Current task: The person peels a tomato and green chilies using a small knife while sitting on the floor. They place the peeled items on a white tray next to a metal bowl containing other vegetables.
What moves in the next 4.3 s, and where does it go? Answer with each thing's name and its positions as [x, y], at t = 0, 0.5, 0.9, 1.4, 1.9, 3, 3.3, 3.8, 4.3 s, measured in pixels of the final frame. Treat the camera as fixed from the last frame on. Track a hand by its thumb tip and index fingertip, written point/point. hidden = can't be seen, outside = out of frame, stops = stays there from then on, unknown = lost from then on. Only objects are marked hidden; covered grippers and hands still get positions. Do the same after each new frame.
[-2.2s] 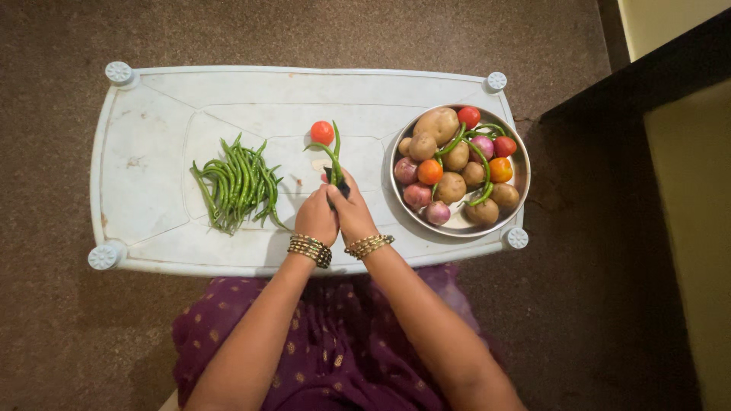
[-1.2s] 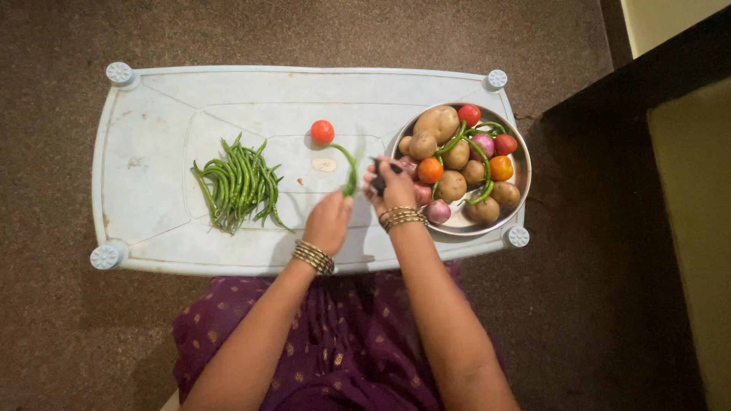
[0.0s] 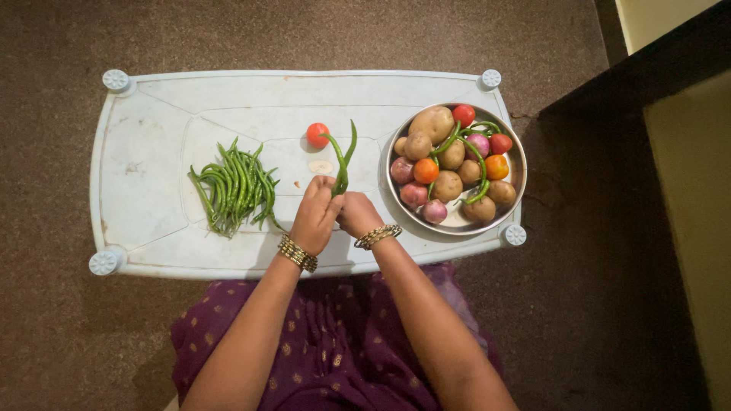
pair of green chilies: [343, 163] [331, 157] [337, 165] [350, 166] [371, 206] [357, 166] [364, 193] [353, 178] [345, 166]
small black cloth: [344, 199] [346, 197] [339, 192] [351, 176] [383, 164] [355, 176] [374, 168] [375, 166] [340, 187]
left hand: [340, 195]/[341, 187] [334, 190]/[331, 188] [334, 204]/[332, 202] [345, 213]/[343, 202] [365, 224]/[357, 226] [350, 208]/[344, 213] [360, 216]/[351, 219] [347, 206]/[339, 210] [338, 205]/[335, 206]
right hand: [335, 212]/[336, 210] [330, 198]/[334, 197] [336, 185]/[339, 170] [346, 182]/[352, 158] [376, 164]/[381, 150] [347, 173]/[347, 172] [363, 163]/[364, 157] [376, 159]/[372, 152] [335, 188]/[329, 183]

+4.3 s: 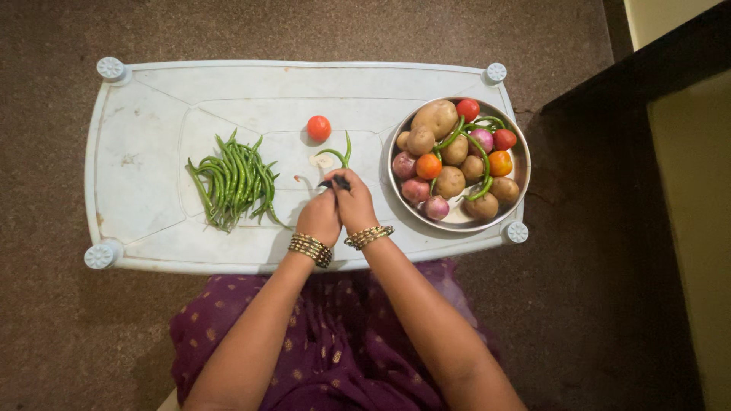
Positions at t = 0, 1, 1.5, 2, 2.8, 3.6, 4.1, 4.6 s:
pair of green chilies: [344, 161] [364, 204] [363, 182] [340, 153] [369, 202] [337, 161] [361, 161] [368, 193]
small black cloth: [339, 183] [369, 164] [381, 156] [340, 171] [378, 157] [341, 180] [356, 178] [382, 160]
left hand: [337, 201]/[334, 201] [364, 215]/[353, 218] [356, 208]/[347, 213] [338, 203]/[333, 196] [366, 218]/[356, 220] [330, 195]/[329, 195] [347, 204]/[343, 204] [361, 212]/[351, 215]
right hand: [334, 183]/[328, 179] [374, 173]/[365, 148] [384, 153]/[386, 138] [335, 182]/[343, 150] [374, 167]/[383, 135] [330, 178]/[325, 175] [351, 165]/[348, 160] [375, 153]/[375, 149]

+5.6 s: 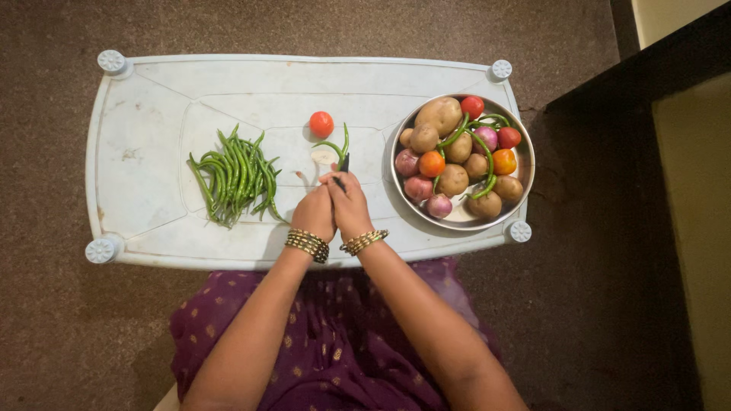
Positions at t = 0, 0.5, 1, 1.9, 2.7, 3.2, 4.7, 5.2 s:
pair of green chilies: [342, 155] [356, 155] [369, 200] [340, 158] [373, 154] [376, 193] [365, 202] [364, 179]
small black cloth: [343, 171] [357, 171] [382, 160] [341, 180] [371, 171] [383, 174] [378, 162] [381, 166]
left hand: [334, 199]/[330, 197] [346, 207]/[344, 201] [367, 215]/[357, 218] [334, 195]/[330, 184] [358, 209]/[353, 211] [365, 218]/[358, 217] [356, 217]/[354, 217] [355, 206]/[346, 212]
right hand: [330, 181]/[322, 180] [352, 174]/[345, 167] [374, 161]/[372, 152] [334, 176]/[332, 164] [369, 172]/[373, 140] [388, 151]/[392, 137] [373, 164]/[366, 153] [395, 147]/[387, 142]

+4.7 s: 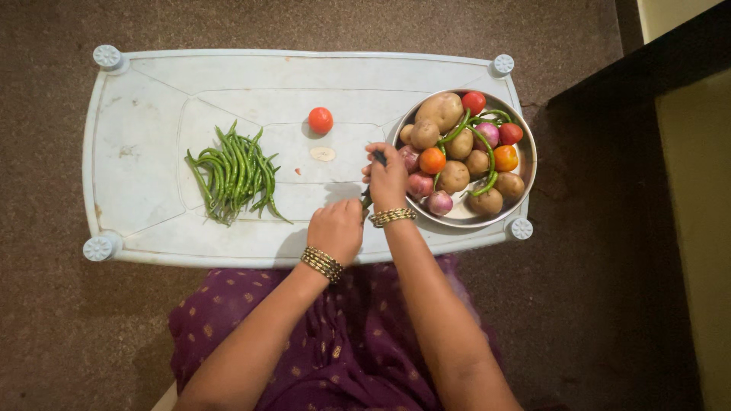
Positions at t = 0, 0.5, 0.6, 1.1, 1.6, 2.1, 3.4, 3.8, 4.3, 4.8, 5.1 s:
pair of green chilies: [367, 199] [366, 176] [356, 163] [347, 153] [363, 152] [372, 196] [340, 157] [240, 151] [247, 142] hidden hidden
small black cloth: [379, 159] [382, 163] [363, 176] [345, 173] [363, 172] [385, 160] [389, 163] [376, 160] [433, 139] [431, 152] [373, 176]
orange-red tomato: [432, 160] [432, 160] [432, 160] [432, 160] [432, 160] [432, 160] [432, 160] [432, 160] [404, 165] [376, 170] [359, 173]
left hand: [357, 214]/[355, 215] [356, 204]/[347, 209] [347, 196]/[342, 195] [339, 193]/[338, 184] [353, 201]/[347, 206] [367, 211]/[357, 213] [332, 187]/[323, 192] [244, 178]/[235, 191] [258, 166]/[237, 156] [305, 170]/[290, 155] [332, 168]/[336, 164]
right hand: [374, 161]/[367, 150] [396, 144]/[388, 138] [377, 146]/[365, 145] [338, 171]/[332, 168] [358, 160]/[357, 161] [382, 147]/[383, 137] [402, 146]/[401, 143] [382, 146]/[376, 141] [427, 144]/[437, 129] [418, 158]/[441, 138] [353, 184]/[361, 156]

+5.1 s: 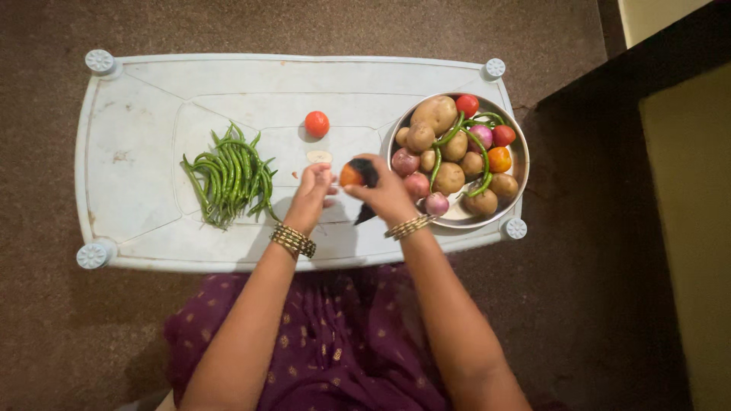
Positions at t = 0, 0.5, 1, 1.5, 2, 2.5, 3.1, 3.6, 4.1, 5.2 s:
small black cloth: [365, 179] [372, 169] [344, 182] [350, 169] [333, 170] [331, 169] [333, 164] [322, 170] [345, 169] [356, 166]
orange-red tomato: [352, 176] [332, 183] [337, 184] [326, 178] [326, 183] [326, 186] [324, 179] [328, 179] [331, 178] [344, 180]
left hand: [325, 171]/[329, 167] [319, 171]/[332, 173] [328, 167]/[343, 170] [311, 167]/[327, 169] [314, 168]/[326, 166] [310, 167]/[331, 166] [314, 164]/[329, 164] [309, 166]/[322, 167] [317, 169]/[333, 164] [335, 177]/[342, 165]
right hand: [346, 187]/[354, 159] [393, 150]/[375, 150] [347, 164]/[340, 161] [358, 179]/[351, 163] [337, 182]/[331, 168] [337, 184]/[330, 170] [336, 176]/[332, 165] [330, 190]/[322, 175] [349, 170]/[344, 162] [357, 163]/[352, 167]

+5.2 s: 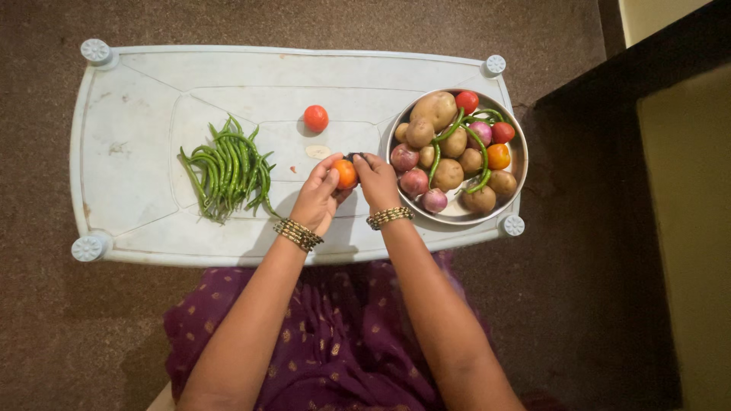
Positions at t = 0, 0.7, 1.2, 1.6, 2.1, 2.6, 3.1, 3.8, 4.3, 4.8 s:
small black cloth: [354, 160] [324, 160] [359, 158] [363, 162] [360, 164] [365, 160] [357, 165] [326, 184] [354, 170] [322, 174]
orange-red tomato: [343, 174] [314, 158] [335, 168] [342, 170] [339, 167] [342, 171] [339, 174] [323, 165] [337, 180] [317, 169]
left hand: [334, 170]/[340, 159] [305, 158]/[317, 153] [322, 167]/[329, 155] [328, 167]/[335, 155] [328, 160]/[334, 153] [329, 163]/[337, 156] [326, 163]/[336, 158] [305, 159]/[319, 154] [321, 164]/[337, 160] [300, 160]/[319, 158]
right hand: [356, 157]/[350, 161] [332, 179]/[324, 167] [364, 159]/[360, 149] [365, 163]/[359, 154] [362, 168]/[359, 156] [371, 160]/[365, 150] [356, 169]/[357, 154] [335, 190]/[329, 182] [353, 172]/[352, 163] [330, 183]/[326, 173]

